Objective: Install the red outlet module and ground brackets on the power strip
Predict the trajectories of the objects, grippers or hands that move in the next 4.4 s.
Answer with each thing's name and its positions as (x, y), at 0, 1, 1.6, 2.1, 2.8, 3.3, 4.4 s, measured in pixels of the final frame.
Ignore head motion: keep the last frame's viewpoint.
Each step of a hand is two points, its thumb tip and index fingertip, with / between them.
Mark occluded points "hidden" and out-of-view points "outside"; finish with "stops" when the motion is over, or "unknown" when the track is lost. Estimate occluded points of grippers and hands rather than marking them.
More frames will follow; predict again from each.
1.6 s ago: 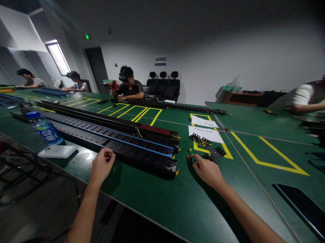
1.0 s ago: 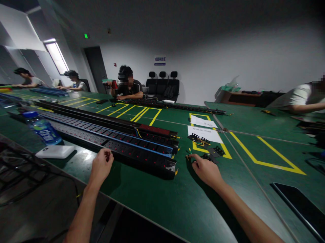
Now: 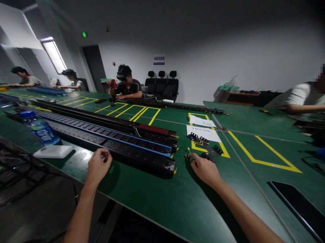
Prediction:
small screw: (105, 157) (108, 152) stops

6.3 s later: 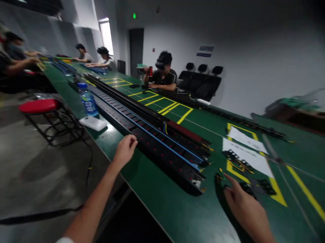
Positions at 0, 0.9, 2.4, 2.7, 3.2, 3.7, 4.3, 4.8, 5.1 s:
left hand: (136, 142)/(136, 142) (136, 139)/(135, 140) (136, 140)/(132, 139) (135, 139)/(131, 137) (136, 139)/(133, 138) stops

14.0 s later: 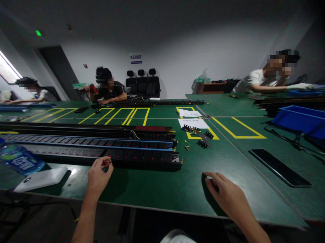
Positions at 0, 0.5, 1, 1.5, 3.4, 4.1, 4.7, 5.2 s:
small screw: hidden (110, 162) (110, 160) (110, 160) hidden hidden (185, 144) (183, 145)
left hand: (111, 164)/(110, 158) (112, 164)/(109, 162) (113, 163)/(107, 167) (116, 166)/(113, 170) (128, 149)/(120, 165) (183, 138)/(174, 141) (188, 146)/(183, 146) (187, 147)/(182, 147)
right hand: (206, 179)/(203, 175) (206, 179)/(204, 175) (207, 179)/(203, 175) (206, 179)/(203, 175) (197, 152)/(194, 151) (191, 149)/(188, 150) (186, 143)/(185, 142) (184, 146)/(182, 146)

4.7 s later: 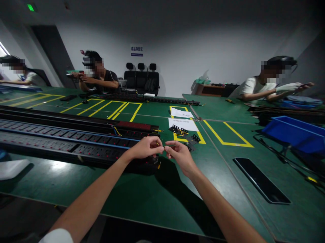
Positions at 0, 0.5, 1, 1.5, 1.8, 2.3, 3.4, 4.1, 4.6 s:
short yellow-green ground wire: (165, 148) (163, 148) (163, 148) (165, 149) (163, 152) (159, 149) (157, 152) (156, 153) (155, 154)
left hand: (166, 150)/(162, 150) (165, 151)/(161, 150) (164, 153)/(161, 150) (162, 155)/(161, 151) (162, 155)/(161, 152) (153, 135)/(154, 141) (155, 138)/(153, 149) (154, 142)/(154, 149) (157, 145)/(156, 153)
right hand: (164, 147)/(165, 145) (161, 150)/(161, 149) (161, 151)/(163, 147) (166, 147)/(165, 143) (162, 149)/(163, 148) (158, 152)/(159, 154) (157, 156)/(157, 157) stops

